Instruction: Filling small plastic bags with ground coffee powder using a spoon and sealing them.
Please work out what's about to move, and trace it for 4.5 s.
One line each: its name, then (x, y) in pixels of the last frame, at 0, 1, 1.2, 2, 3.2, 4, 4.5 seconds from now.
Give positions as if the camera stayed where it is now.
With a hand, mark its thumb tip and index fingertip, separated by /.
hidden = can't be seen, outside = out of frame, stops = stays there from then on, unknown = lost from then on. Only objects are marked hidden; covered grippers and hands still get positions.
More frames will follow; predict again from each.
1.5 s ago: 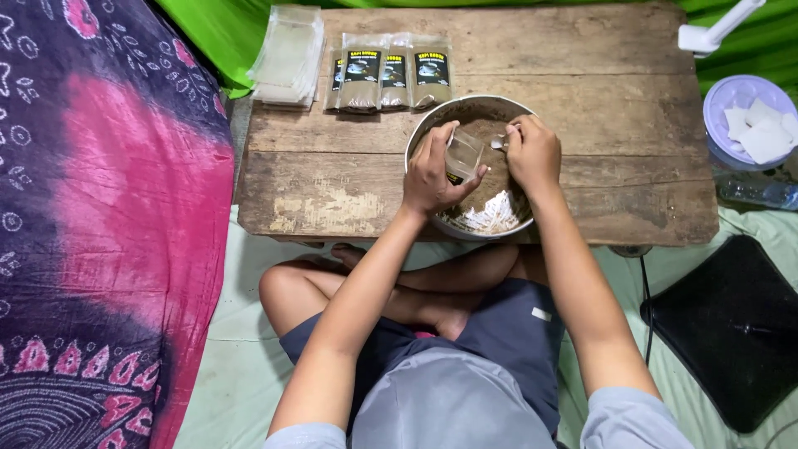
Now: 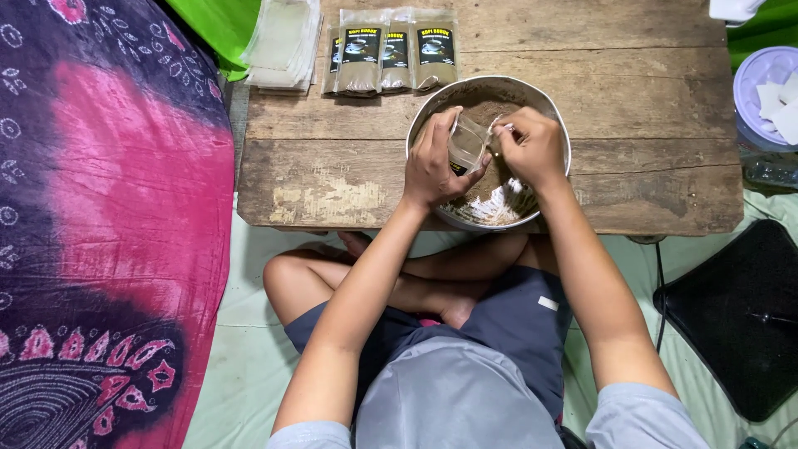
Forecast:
small metal spoon: (499, 132) (500, 136) (500, 139) (552, 92) (531, 122) (518, 151) (517, 166)
right hand: (498, 129)/(497, 126) (509, 131)/(507, 136) (506, 132)/(506, 138) (583, 74)/(576, 84) (548, 121)/(546, 119) (523, 150)/(521, 150) (523, 162)/(520, 161)

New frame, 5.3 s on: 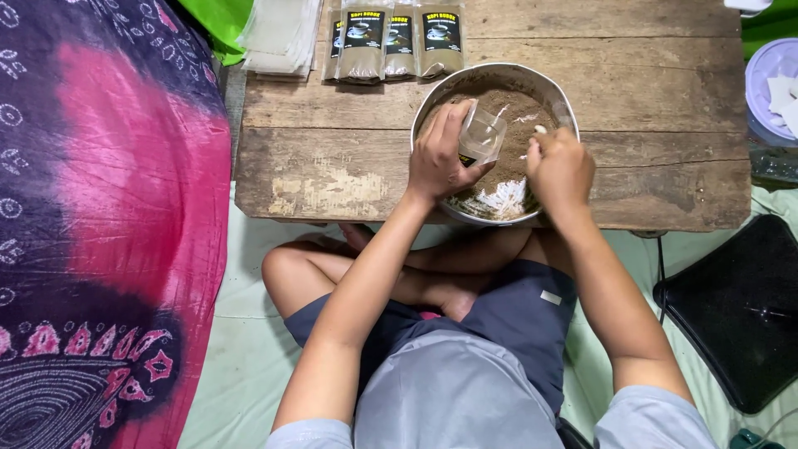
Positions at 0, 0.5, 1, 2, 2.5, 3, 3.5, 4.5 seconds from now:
small metal spoon: (536, 137) (510, 147) (517, 151) (519, 137) (529, 138) (523, 131) (493, 145) (508, 117)
right hand: (536, 143)/(536, 139) (510, 160)/(508, 155) (533, 153)/(526, 150) (533, 144)/(523, 142) (558, 144)/(542, 140) (555, 131)/(534, 128) (510, 153)/(503, 144) (516, 112)/(509, 119)

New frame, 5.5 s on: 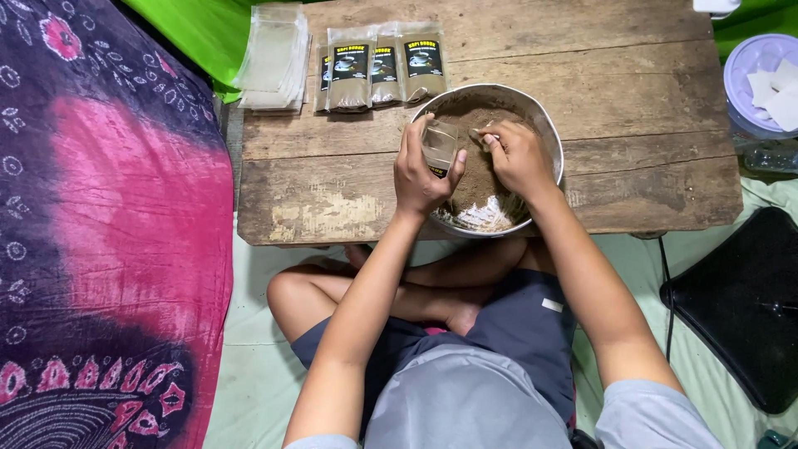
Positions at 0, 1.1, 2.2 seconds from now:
open clear plastic bag with black label: (439, 148) (445, 150) (461, 160)
left hand: (462, 152)/(432, 114) (469, 155)/(439, 117) (476, 169)/(452, 129)

